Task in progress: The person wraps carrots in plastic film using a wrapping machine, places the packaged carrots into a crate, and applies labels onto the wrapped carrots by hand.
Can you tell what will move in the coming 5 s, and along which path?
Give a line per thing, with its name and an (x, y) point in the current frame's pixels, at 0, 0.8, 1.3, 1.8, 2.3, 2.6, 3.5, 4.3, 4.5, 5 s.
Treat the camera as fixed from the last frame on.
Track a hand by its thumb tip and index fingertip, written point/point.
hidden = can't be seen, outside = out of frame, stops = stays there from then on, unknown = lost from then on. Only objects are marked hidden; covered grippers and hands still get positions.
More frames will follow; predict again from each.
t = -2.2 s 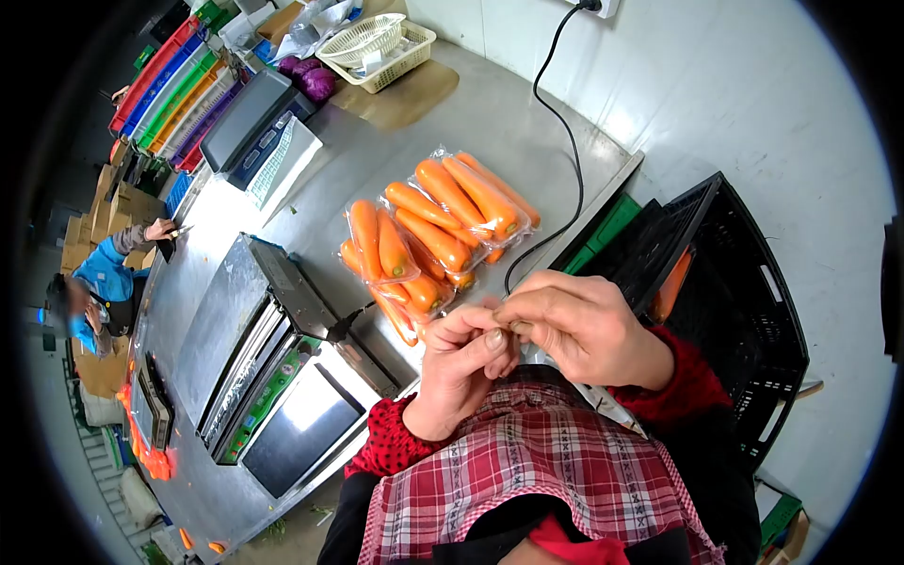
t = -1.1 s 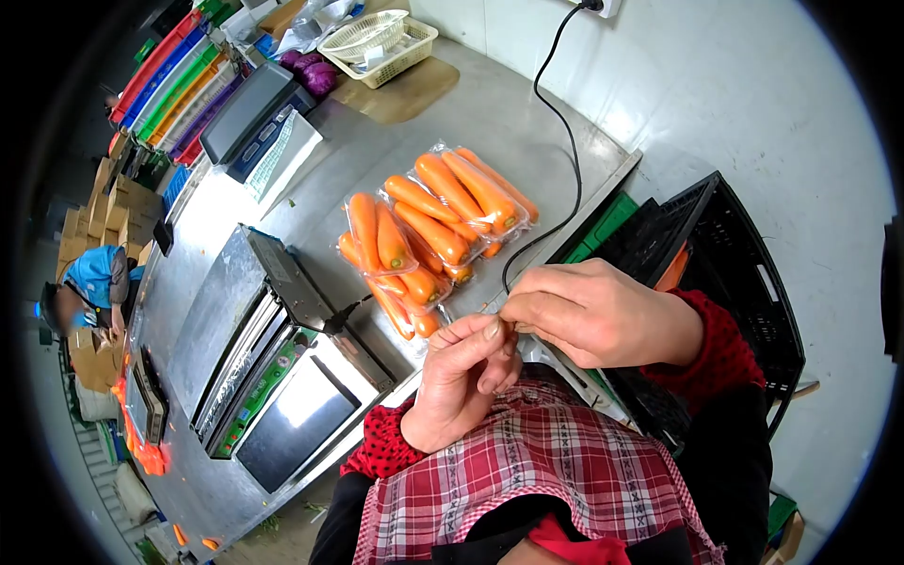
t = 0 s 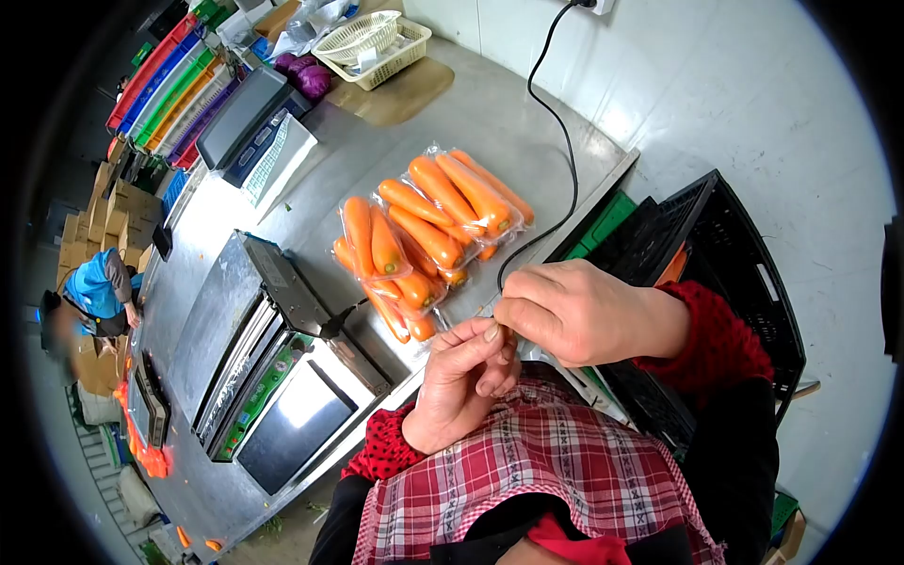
left hand: (488, 327)/(502, 339) (488, 328)/(501, 342) (493, 303)/(504, 279) (476, 290)/(506, 263) (489, 286)/(513, 259) (421, 560)/(467, 547) outside (370, 187)/(336, 134) (319, 184)/(292, 138) (316, 184)/(284, 138)
right hand: (526, 330)/(522, 314) (536, 339)/(531, 324) (516, 297)/(510, 289) (519, 279)/(517, 267) (526, 276)/(532, 263) (551, 261)/(556, 245) (505, 303)/(509, 297) outside outside outside

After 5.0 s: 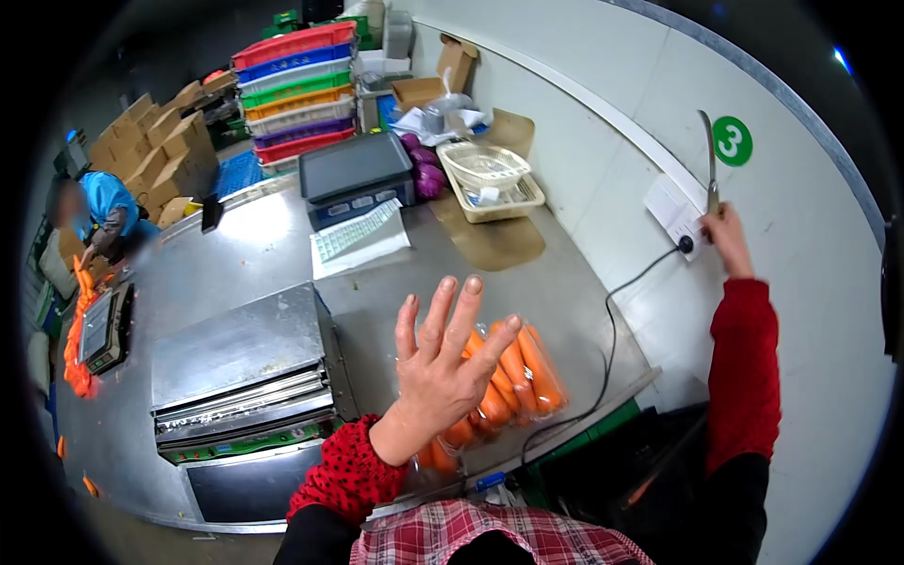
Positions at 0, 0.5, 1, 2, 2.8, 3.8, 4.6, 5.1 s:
curved knife with wooden handle: (712, 186) (726, 460) (709, 482) (697, 487) (684, 494) (690, 494) (701, 487) (700, 494)
left hand: (489, 346)/(517, 317) (535, 398)/(579, 393) (550, 414)/(590, 416) (557, 428)/(597, 436) (550, 455)/(595, 456) (543, 453)/(596, 448) (548, 438)/(596, 437) (549, 438)/(596, 439)
right hand: (704, 222)/(703, 216) (617, 400)/(594, 405) (596, 446)/(592, 439) (598, 459)/(579, 466) (593, 478)/(584, 466) (586, 471)/(593, 454) (587, 465)/(597, 446) (587, 467)/(593, 445)

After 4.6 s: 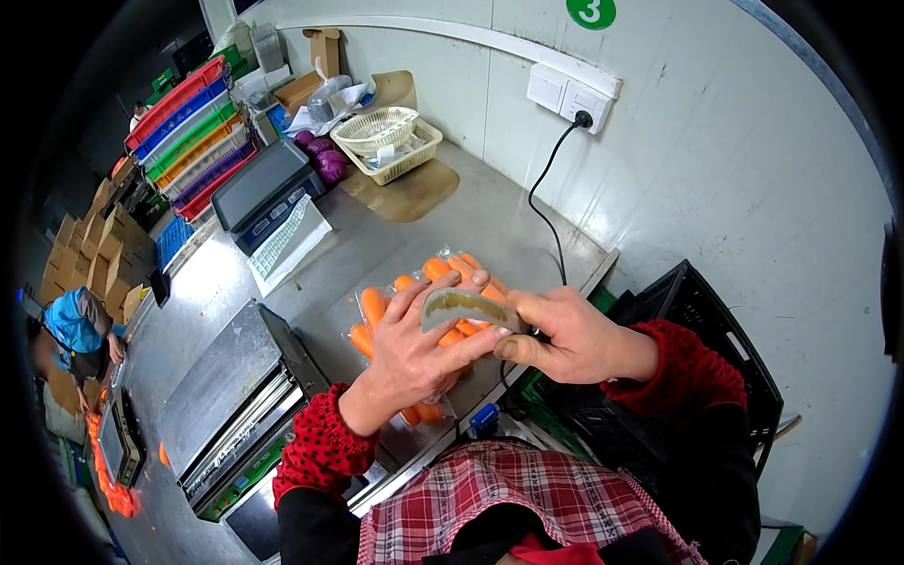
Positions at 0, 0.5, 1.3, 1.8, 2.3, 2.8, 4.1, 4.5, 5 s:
curved knife with wooden handle: (506, 315) (502, 317) (527, 283) (501, 302) (497, 319) (524, 301) (518, 215) (587, 49) (592, 63)
left hand: (473, 345)/(507, 325) (471, 344)/(504, 327) (476, 340)/(494, 305) (462, 321)/(501, 306) (467, 318)/(512, 318) (475, 334)/(503, 319) (403, 328)/(399, 326) (401, 326)/(393, 327) (365, 332)/(340, 326)
right hand: (494, 355)/(509, 333) (491, 357)/(503, 334) (499, 336)/(498, 291) (494, 339)/(508, 325) (497, 347)/(509, 356) (516, 317)/(515, 348) (533, 232)/(525, 211) (596, 64)/(593, 51) (519, 140)/(526, 116)

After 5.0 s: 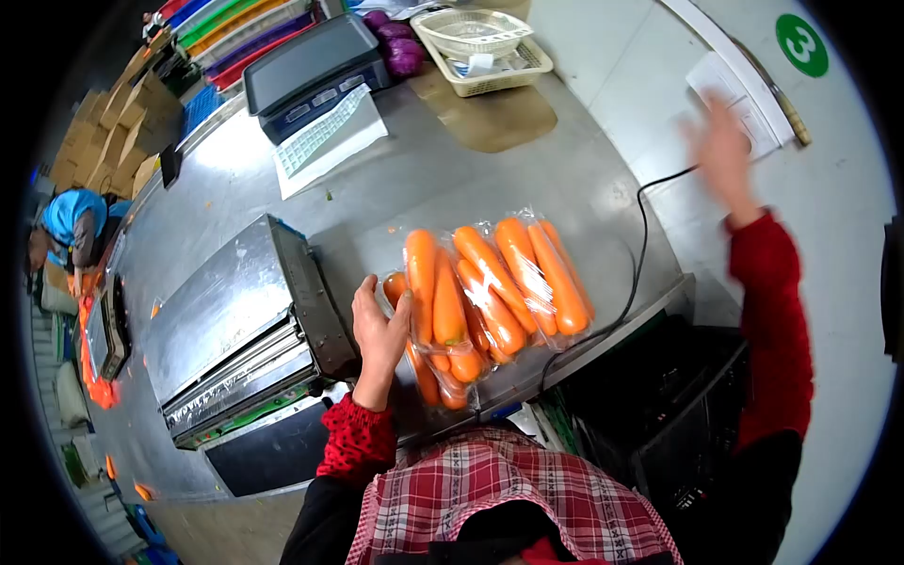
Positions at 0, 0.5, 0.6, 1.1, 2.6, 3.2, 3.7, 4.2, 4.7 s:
wrapped pack of carrots: (542, 277) (542, 262) (555, 259) (728, 423) (661, 392) stops
wrapped pack of carrots: (432, 290) (445, 294) (441, 295) (438, 303) (673, 435) stops
wrapped pack of carrots: (568, 268) (568, 268) (568, 268) (568, 268) (568, 268) (593, 256) (697, 437) (680, 436) (676, 446)
wrapped pack of carrots: (492, 292) (492, 292) (492, 292) (492, 292) (532, 302) (484, 289) (670, 374) (724, 428) (695, 453)
left hand: (407, 295)/(374, 277) (451, 281)/(422, 260) (441, 275)/(415, 258) (416, 295)/(419, 287) (586, 318)/(568, 288) (491, 249)/(436, 228) (691, 334)/(676, 244) (763, 421)/(771, 376) (737, 451)/(738, 411)
right hand: (677, 135)/(693, 110) (525, 298)/(553, 264) (536, 283)/(553, 261) (727, 429)/(729, 422) (717, 361)/(728, 340) (598, 263)/(600, 256) (688, 447)/(706, 451) (674, 448)/(689, 453) (721, 467)/(712, 456)

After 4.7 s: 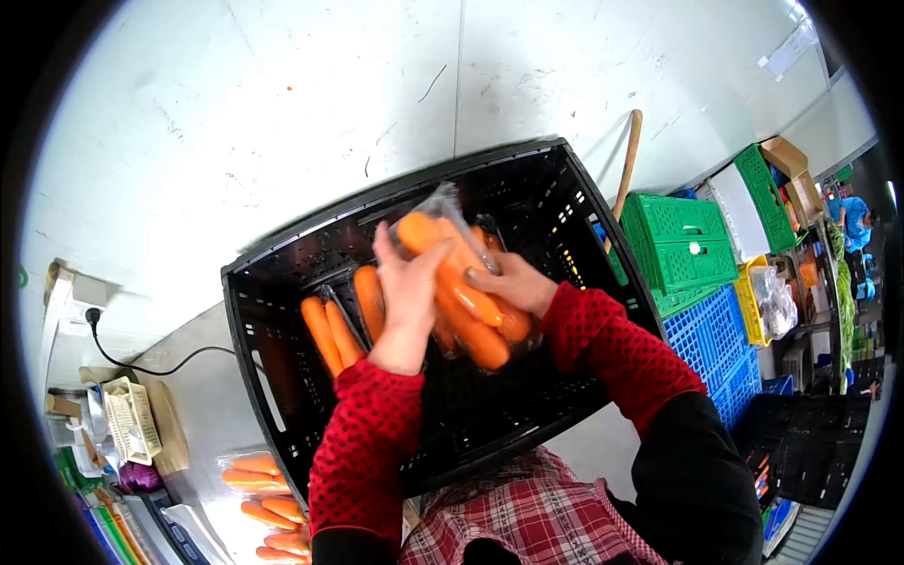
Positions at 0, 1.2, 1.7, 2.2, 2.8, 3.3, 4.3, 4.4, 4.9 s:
wrapped pack of carrots: (463, 287) hidden hidden (501, 274) stops
wrapped pack of carrots: (256, 473) (250, 485) (208, 489) (375, 427) (393, 428) stops
wrapped pack of carrots: (273, 511) (278, 559) (272, 563) (243, 547) (514, 351) (514, 376) (484, 403) stops
strip of blue and white labels: hidden (354, 518) (354, 518) (354, 518) (354, 518) (356, 517) (347, 547) (348, 546) (331, 523)
blue and white label: hidden hidden hidden hidden hidden hidden (404, 421) (405, 424) (383, 437)
left hand: (440, 243)/(387, 226) (274, 543)/outside (271, 558)/outside outside/(222, 545) (364, 522)/(363, 516) (363, 519)/(363, 513) (374, 555)/(366, 546) (374, 554)/(367, 544) (354, 532)/(350, 522)
right hand: (476, 265)/(471, 260) (241, 488)/(231, 457) (212, 504)/(201, 470) (410, 441)/(375, 397) (513, 366)/(502, 320) (509, 363)/(491, 341) (403, 427)/(380, 419) (398, 424)/(377, 422) (334, 490)/(315, 469)

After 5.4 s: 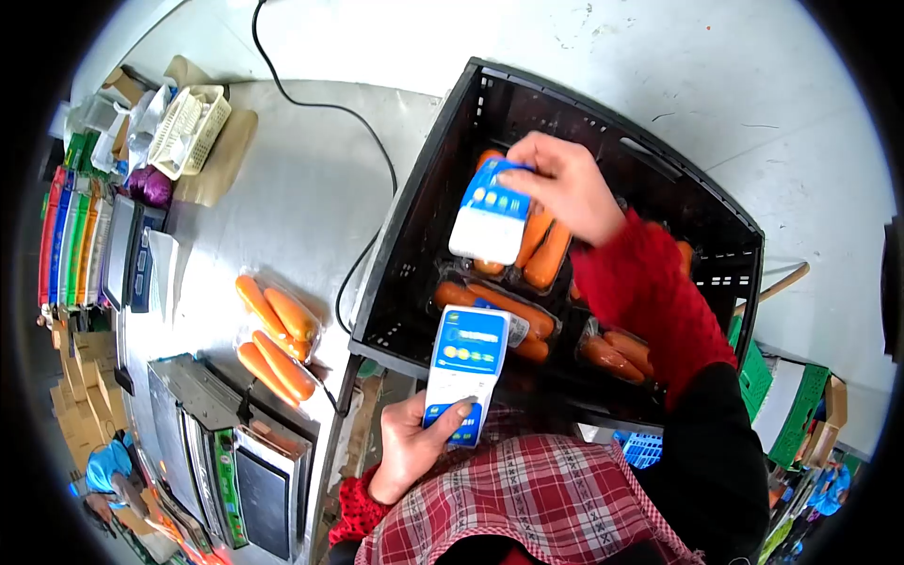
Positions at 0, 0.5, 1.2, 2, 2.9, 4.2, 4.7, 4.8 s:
strip of blue and white labels: (465, 374) (462, 344) (495, 374) (492, 392) (481, 393) (562, 382) (580, 352) (578, 357)
blue and white label: hidden hidden hidden hidden hidden (648, 240) (653, 261) (653, 261)
left hand: (463, 406)/(460, 394) (454, 378)/(450, 363) (481, 418)/(480, 400) (486, 426)/(484, 411) (476, 430)/(473, 411) (542, 405)/(539, 393) (550, 387)/(562, 363) (554, 387)/(568, 361)
right hand: (500, 201)/(501, 188) (489, 274)/(486, 239) (553, 218)/(569, 198) (468, 248)/(497, 228) (556, 235)/(563, 235) (636, 237)/(644, 223) (602, 331)/(597, 305) (598, 352)/(596, 328)

